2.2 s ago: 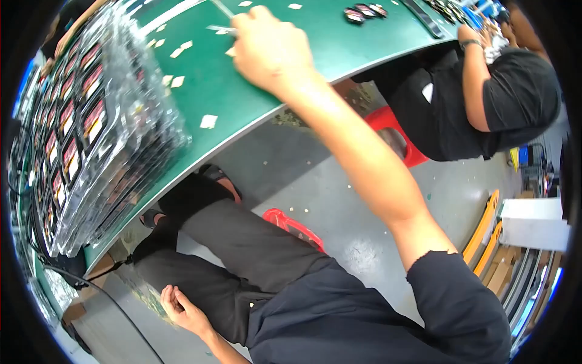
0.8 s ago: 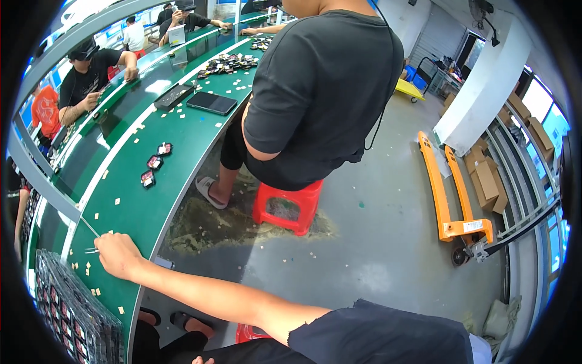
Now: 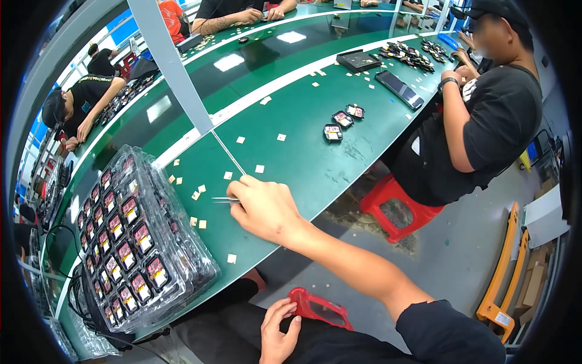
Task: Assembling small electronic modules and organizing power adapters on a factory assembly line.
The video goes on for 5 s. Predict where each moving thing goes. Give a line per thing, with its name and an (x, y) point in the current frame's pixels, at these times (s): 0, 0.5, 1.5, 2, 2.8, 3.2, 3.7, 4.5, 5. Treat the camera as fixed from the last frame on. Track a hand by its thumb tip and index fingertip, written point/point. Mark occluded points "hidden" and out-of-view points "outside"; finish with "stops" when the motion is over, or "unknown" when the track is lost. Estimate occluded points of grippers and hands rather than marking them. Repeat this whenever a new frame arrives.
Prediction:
metal tweezers: (225, 199) (272, 174) (325, 163) (256, 330) (230, 331) stops
small black module with red circuit board: (333, 134) (333, 134) (334, 164) (255, 331) (216, 339) (222, 338) (226, 337) (230, 335) (233, 334)
left hand: (298, 316)/(294, 305) (275, 315)/(271, 302) (257, 334)/(252, 325) (251, 340)/(224, 330) (220, 351)/(204, 329) (225, 351)/(210, 327) (227, 349)/(212, 326) (227, 346)/(214, 323) (229, 345)/(216, 323)
right hand: (239, 201)/(238, 198) (278, 179)/(276, 168) (316, 174)/(340, 163) (247, 347)/(261, 326) (235, 335)/(226, 326) (240, 332)/(229, 328) stops

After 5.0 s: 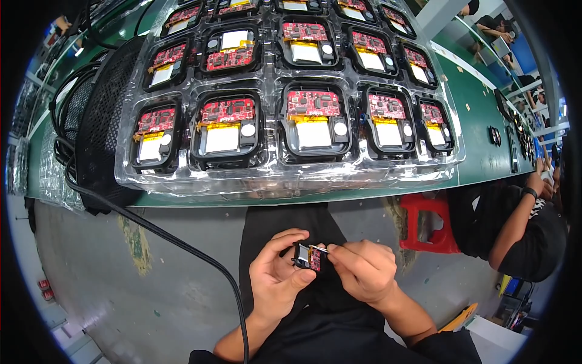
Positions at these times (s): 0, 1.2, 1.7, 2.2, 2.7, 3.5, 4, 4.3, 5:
metal tweezers: (322, 249) (449, 270) outside outside (439, 92) (437, 101) stops
small black module with red circuit board: (308, 258) (437, 258) outside outside stops
black power adapter with cable: hidden (101, 68) (101, 68) (101, 68) (114, 72) (109, 53) (117, 51) (121, 52) (123, 52)
left hand: (314, 275)/(299, 235) (311, 274)/(298, 256) (312, 287)/(310, 276) (171, 285)/(179, 276) (113, 84)/(111, 54) (97, 62)/(96, 43) (112, 66)/(114, 58) (138, 58)/(136, 60) (143, 54)/(141, 61)
right hand: (330, 256)/(332, 247) (445, 262)/(462, 259) (394, 0)/outside (432, 29)/outside (441, 100)/(434, 83) (440, 107)/(434, 94) stops

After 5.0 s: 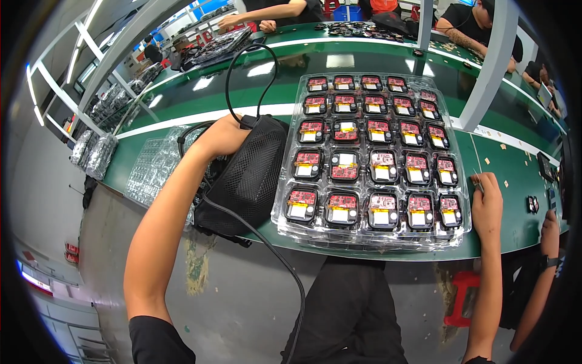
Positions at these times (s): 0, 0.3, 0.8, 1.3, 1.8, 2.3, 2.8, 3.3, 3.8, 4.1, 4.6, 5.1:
black power adapter with cable: (248, 123) (248, 122) (232, 122) (234, 119) (245, 127) (231, 132) (233, 134) (235, 131) (237, 130) (212, 132) (212, 129) (225, 127)
left hand: (266, 131)/(262, 134) (266, 130)/(263, 131) (234, 116)/(231, 121) (233, 119)/(226, 116) (238, 138)/(241, 108) (242, 148)/(218, 103) (243, 150)/(223, 104) (243, 151)/(236, 99) (239, 147)/(233, 101) (204, 132)/(203, 104) (205, 127)/(203, 104) (238, 141)/(208, 92)

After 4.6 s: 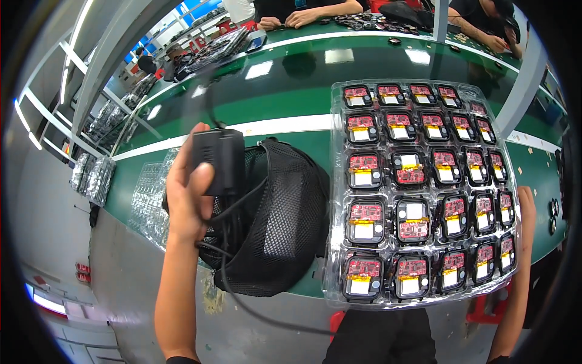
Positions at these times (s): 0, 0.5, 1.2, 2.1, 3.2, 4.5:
metal tweezers: hidden hidden hidden (510, 196) (504, 192) (546, 203)
small black module with red circuit board: (553, 225) (553, 225) (553, 225) (553, 225) (553, 225) (551, 208)
black power adapter with cable: (218, 162) (232, 165) (229, 167) (232, 165) (238, 181) (257, 174)
left hand: (209, 164)/(202, 128) (255, 179)/(207, 117) (259, 178)/(203, 117) (229, 170)/(203, 136) (242, 176)/(235, 162) (244, 207)/(261, 177)
right hand: (510, 202)/(513, 195) (512, 201)/(515, 194) (511, 199)/(511, 187) (515, 207)/(512, 196) (510, 205)/(508, 195) (543, 218)/(546, 208)

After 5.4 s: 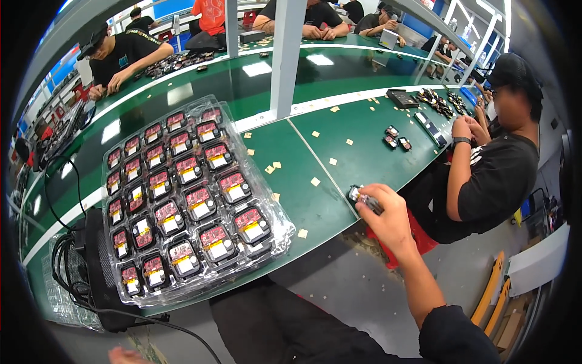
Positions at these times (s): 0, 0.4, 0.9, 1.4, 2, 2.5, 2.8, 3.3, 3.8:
metal tweezers: (367, 200) (309, 319) (293, 324) (273, 309) stops
small black module with red circuit board: (358, 196) (267, 322) (258, 321) (252, 317) (254, 317) (258, 316) stops
left hand: (119, 350)/(115, 347) (266, 346)/(244, 325) (267, 332)/(251, 305) (258, 326)/(239, 296) (261, 327)/(248, 298) (265, 325)/(250, 298) stops
right hand: (361, 208)/(362, 192) (284, 336)/(277, 307) (272, 337)/(267, 310) (281, 315)/(271, 304) (283, 311)/(276, 305) stops

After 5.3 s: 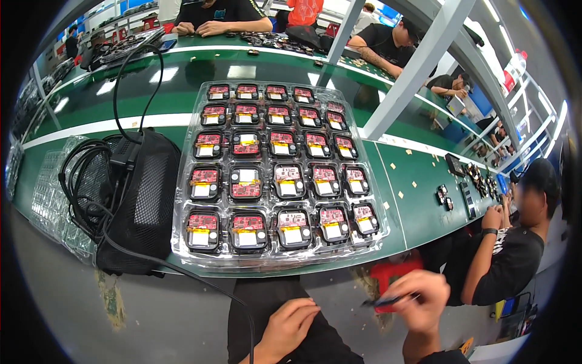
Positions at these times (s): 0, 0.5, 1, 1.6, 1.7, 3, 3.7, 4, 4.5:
metal tweezers: (391, 299) (334, 92) (330, 100) (372, 142) (371, 144) (381, 154) (382, 156) (374, 150) (373, 151)
small black module with red circuit board: (375, 303) (334, 104) (331, 103) (327, 99) stops
empty clear plastic tray: (71, 205) (71, 205) (71, 205) (71, 205) (71, 205) (71, 205) (41, 203) hidden (286, 206)
left hand: (313, 313)/(317, 305) (319, 317)/(324, 304) (317, 317)/(322, 305) (317, 318)/(322, 307) (319, 319)/(323, 309) (229, 312)/(230, 308) (53, 249)/(48, 240) unknown
right hand: (385, 299)/(389, 288) (338, 101)/(339, 95) (358, 117)/(331, 106) (382, 153)/(372, 138) (384, 159)/(375, 145) (390, 164)/(383, 154) (389, 164)/(383, 156) (384, 163)/(378, 155) (380, 165)/(375, 156)

